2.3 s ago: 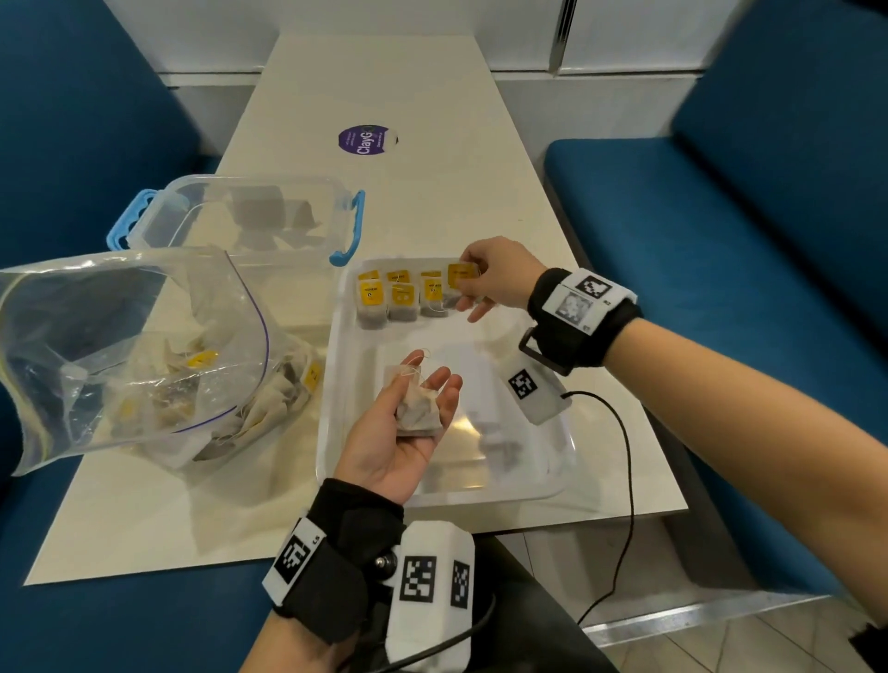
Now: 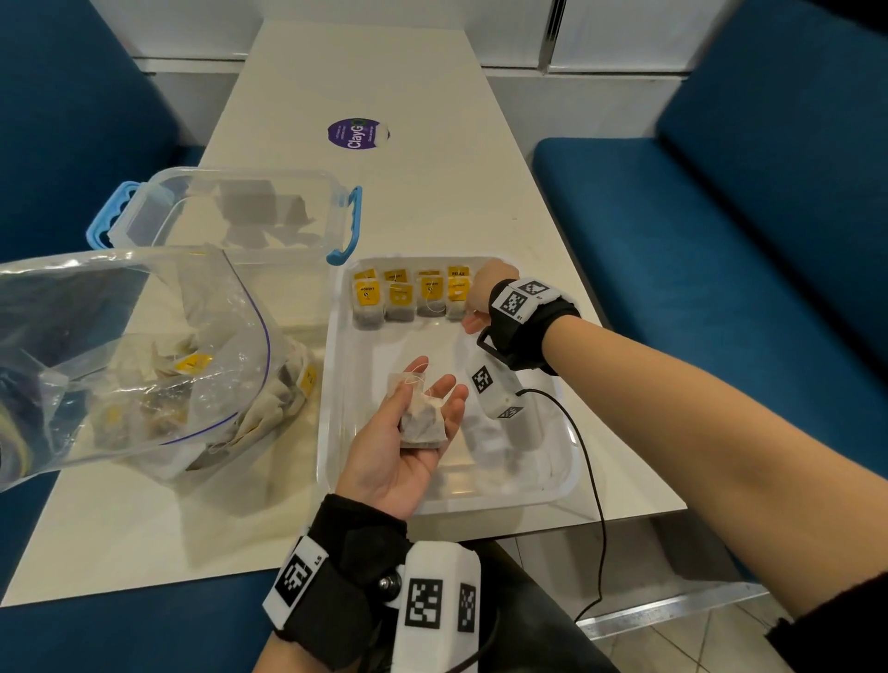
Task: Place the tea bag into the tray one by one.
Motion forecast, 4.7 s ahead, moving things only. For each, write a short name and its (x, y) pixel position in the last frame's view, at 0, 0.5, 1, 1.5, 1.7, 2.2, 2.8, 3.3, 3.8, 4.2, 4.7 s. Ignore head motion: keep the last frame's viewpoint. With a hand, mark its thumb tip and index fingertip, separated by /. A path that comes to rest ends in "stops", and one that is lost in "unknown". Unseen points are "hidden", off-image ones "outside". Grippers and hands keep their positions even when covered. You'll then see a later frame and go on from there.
tea bag with yellow tag: (423, 423) (418, 404) (407, 390) (418, 378) (435, 361) (443, 365) (476, 330) (518, 275) (518, 296) (507, 303) (497, 301)
tea bag with yellow tag: (409, 393) (406, 392) (402, 391) (398, 390) (403, 382) (395, 379) (394, 389) (400, 401) (407, 405) (411, 408) (415, 412)
left hand: (409, 378)/(433, 360) (401, 354)/(435, 337) (390, 350)/(422, 328) (396, 356)/(428, 338) (394, 350)/(423, 331) (387, 352)/(414, 331) (390, 364)/(411, 343) (397, 379)/(422, 358) (404, 384)/(429, 363) (407, 387)/(431, 367) (409, 392)/(435, 370)
right hand: (462, 301)/(467, 298) (410, 342)/(410, 333) (423, 394)/(422, 395) (423, 357)/(406, 361) (419, 364)/(418, 342) (449, 343)/(420, 348) (464, 312)/(461, 304) (515, 263)/(523, 261) (517, 276)/(509, 276) (503, 282)/(499, 280) (497, 284)/(488, 278)

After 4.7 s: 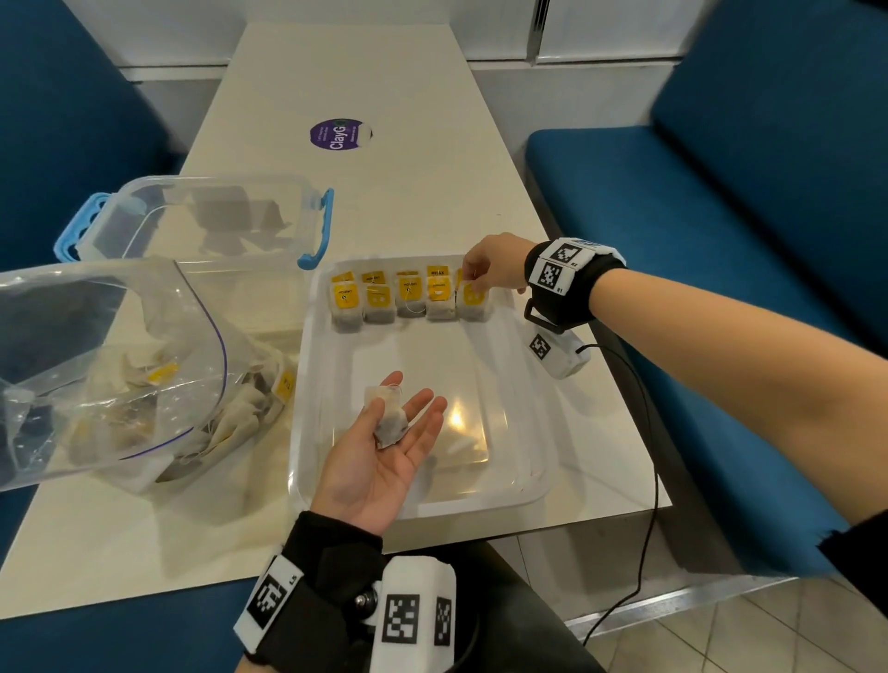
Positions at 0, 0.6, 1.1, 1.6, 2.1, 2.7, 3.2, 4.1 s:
tea bag with yellow tag: (388, 416) (392, 417) (382, 401) (359, 410) (338, 378) hidden hidden hidden
left hand: (382, 396)/(409, 373) (386, 396)/(413, 373) (368, 378)/(406, 358) (340, 378)/(386, 365) (284, 442)/(318, 415) unknown
right hand: (475, 282)/(467, 276) (480, 275)/(474, 273) (400, 329)/(398, 315) (344, 375)/(340, 375) (326, 362)/(311, 339) unknown

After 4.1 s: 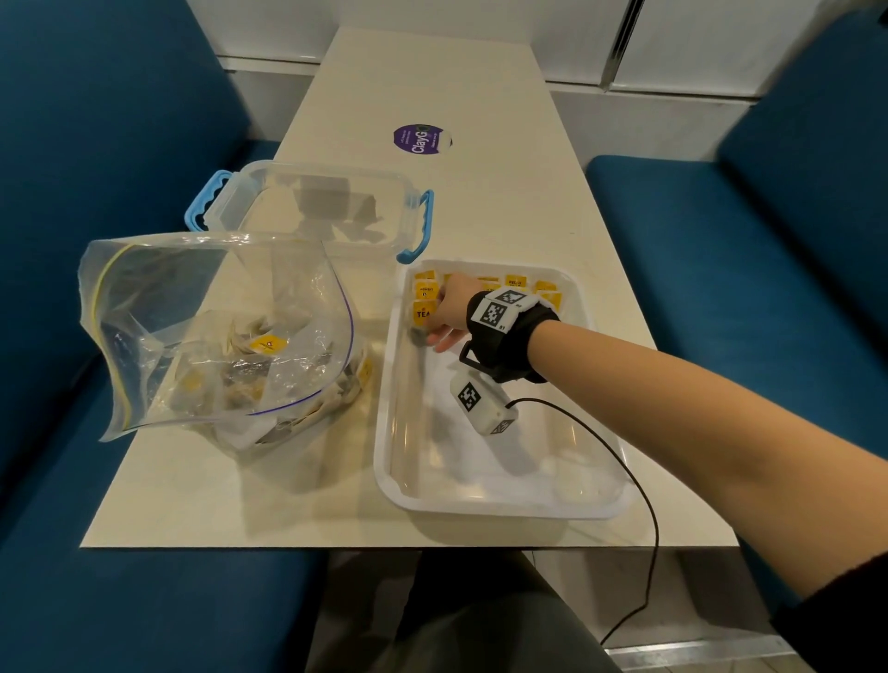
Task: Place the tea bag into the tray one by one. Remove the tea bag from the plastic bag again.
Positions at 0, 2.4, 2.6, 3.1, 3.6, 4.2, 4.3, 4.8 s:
clear plastic zip bag: (229, 343) (229, 343) (229, 343) (261, 388) (284, 391) (290, 390) (289, 384) (295, 367)

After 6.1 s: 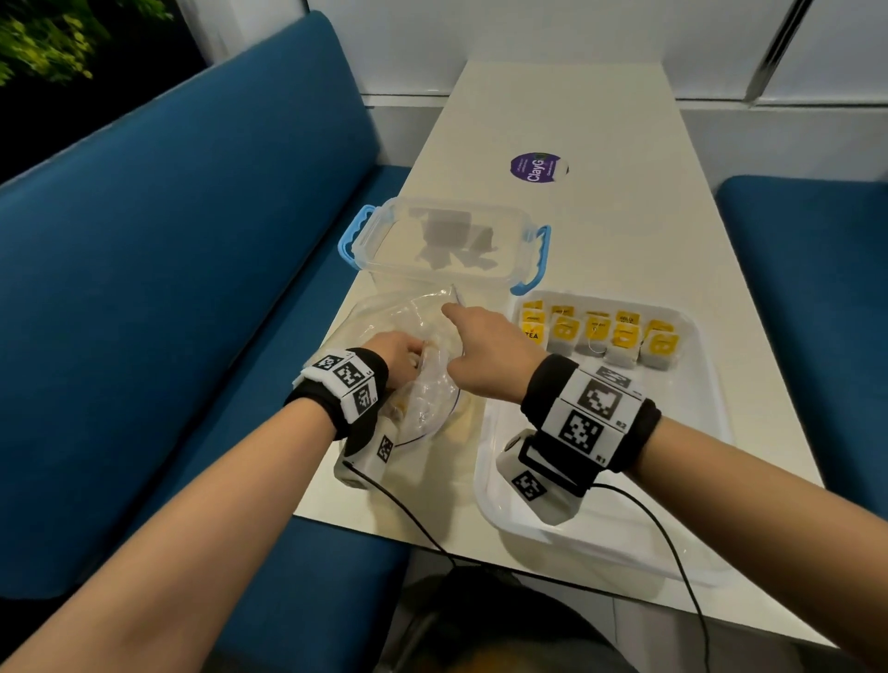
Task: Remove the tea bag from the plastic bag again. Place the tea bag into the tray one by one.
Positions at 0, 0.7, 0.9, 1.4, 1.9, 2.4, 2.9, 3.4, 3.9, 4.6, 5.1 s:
clear plastic zip bag: (412, 370) (413, 380) (412, 360) (420, 357) (411, 357) (412, 368) (419, 370) (414, 372) (418, 375) (404, 372) (379, 362)
bunch of tea bags: hidden (407, 364) (404, 335) (391, 332) (371, 333) (374, 341) (369, 336) (361, 334) (362, 346) (352, 354) (413, 389)
left hand: (418, 365)/(427, 364) (415, 380)/(417, 358) (422, 346)/(418, 329) (384, 321)/(392, 320) (371, 321)/(380, 322) (380, 306)/(392, 321) (377, 307)/(402, 316) (370, 327)/(388, 310) (376, 334)/(404, 321) (352, 330)/(372, 318) (423, 346)/(457, 336)
right hand: (455, 360)/(440, 314) (461, 376)/(443, 326) (462, 361)/(450, 306) (445, 354)/(441, 306) (404, 335)/(398, 318) (384, 329)/(391, 333) (387, 328)/(382, 325) (380, 358)/(389, 314) (401, 350)/(398, 316) (397, 325)/(406, 294) (431, 348)/(420, 328)

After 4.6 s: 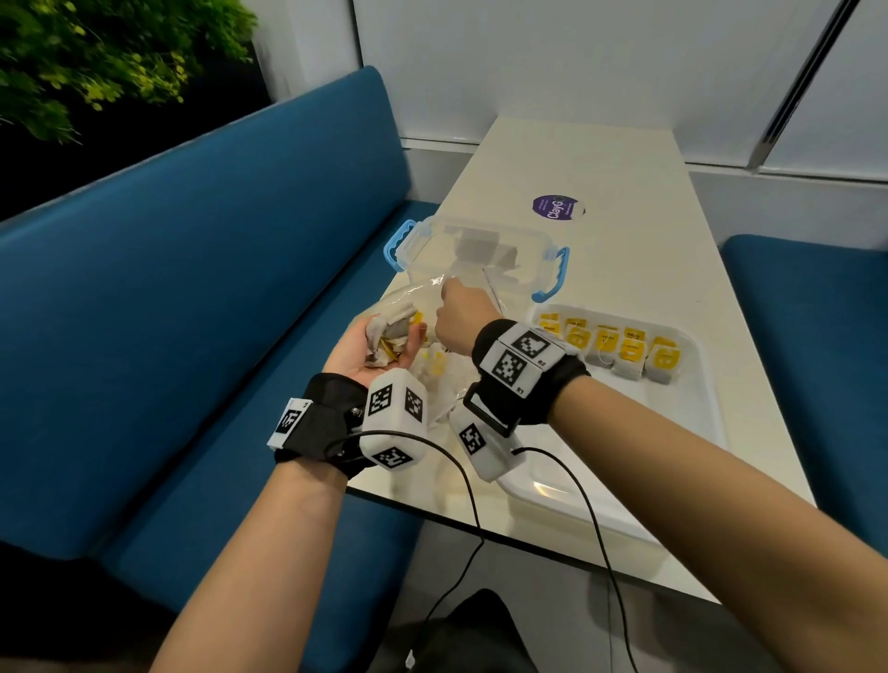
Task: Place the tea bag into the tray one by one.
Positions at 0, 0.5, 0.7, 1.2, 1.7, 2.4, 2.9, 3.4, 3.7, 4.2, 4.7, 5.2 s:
clear plastic zip bag: (437, 354) (418, 340) stops
bunch of tea bags: (393, 336) (452, 353) (500, 354) (577, 370) (559, 361) (567, 363) (561, 372) (550, 379) (551, 387) (552, 392) (556, 394) (564, 397)
tea bag with yellow tag: hidden hidden hidden hidden hidden (598, 334) (595, 326) (591, 326) (587, 333) (578, 339) (586, 335) (610, 329)
left hand: (397, 313)/(411, 308) (465, 317)/(492, 313) (509, 314)/(543, 318) (587, 330)/(611, 342) (554, 323)/(588, 335) (568, 325)/(592, 326) (566, 338)/(585, 336) (550, 347)/(566, 344) (550, 353)/(567, 351) (552, 360)/(570, 356) (559, 360)/(573, 356) (566, 364)/(581, 361)
right hand: (437, 310)/(445, 288) (473, 315)/(462, 302) (525, 313)/(520, 312) (609, 340)/(590, 346) (586, 324)/(587, 318) (598, 329)/(601, 312) (596, 324)/(597, 310) (595, 329)/(595, 321) (592, 327)/(585, 324) (583, 320)/(591, 317) (587, 314)/(578, 313) (606, 322)/(602, 311)

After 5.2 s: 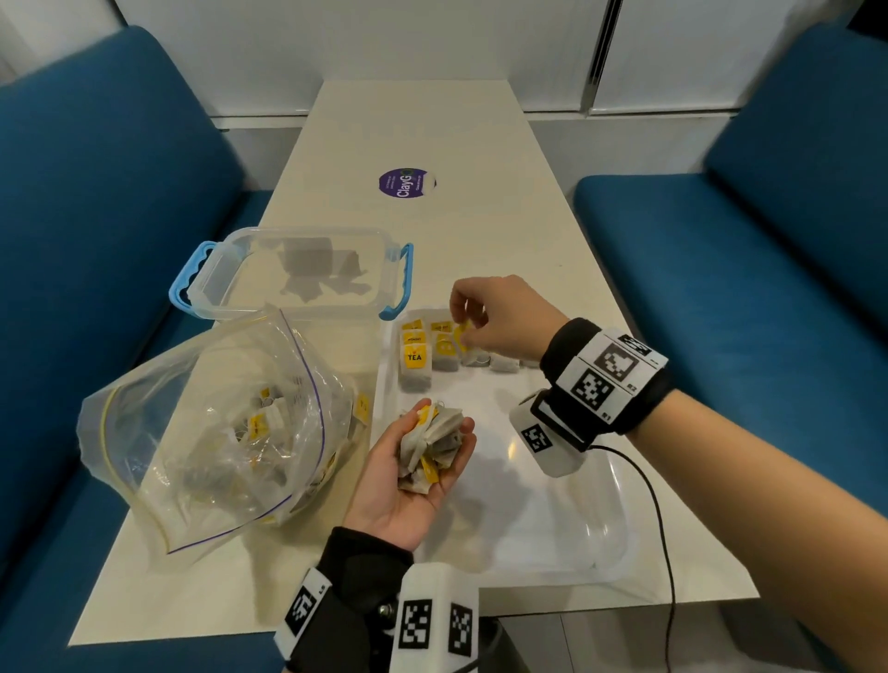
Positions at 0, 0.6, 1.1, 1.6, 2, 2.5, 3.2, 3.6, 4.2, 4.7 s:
bunch of tea bags: (430, 445) (434, 445) (430, 440) (428, 442) (429, 443) (432, 444) (432, 446) (430, 446) (419, 426) (437, 425)
tea bag with yellow tag: (469, 341) (459, 322) (451, 316) (450, 354) (445, 360) (444, 361) (444, 361) (447, 355) stops
left hand: (424, 407)/(443, 393) (427, 403)/(446, 390) (423, 402)/(440, 387) (422, 402)/(440, 389) (421, 404)/(438, 390) (425, 406)/(441, 394) (424, 405)/(441, 393) (422, 408)/(440, 394) (409, 386)/(437, 374) (427, 376)/(454, 370)
right hand: (463, 334)/(455, 323) (461, 315)/(445, 312) (455, 310)/(449, 312) (460, 356)/(459, 356) (462, 366)/(459, 361) (460, 371)/(464, 363) (453, 381)/(455, 380) (454, 379)/(459, 372) (422, 351)/(424, 349) (427, 400)/(413, 388)

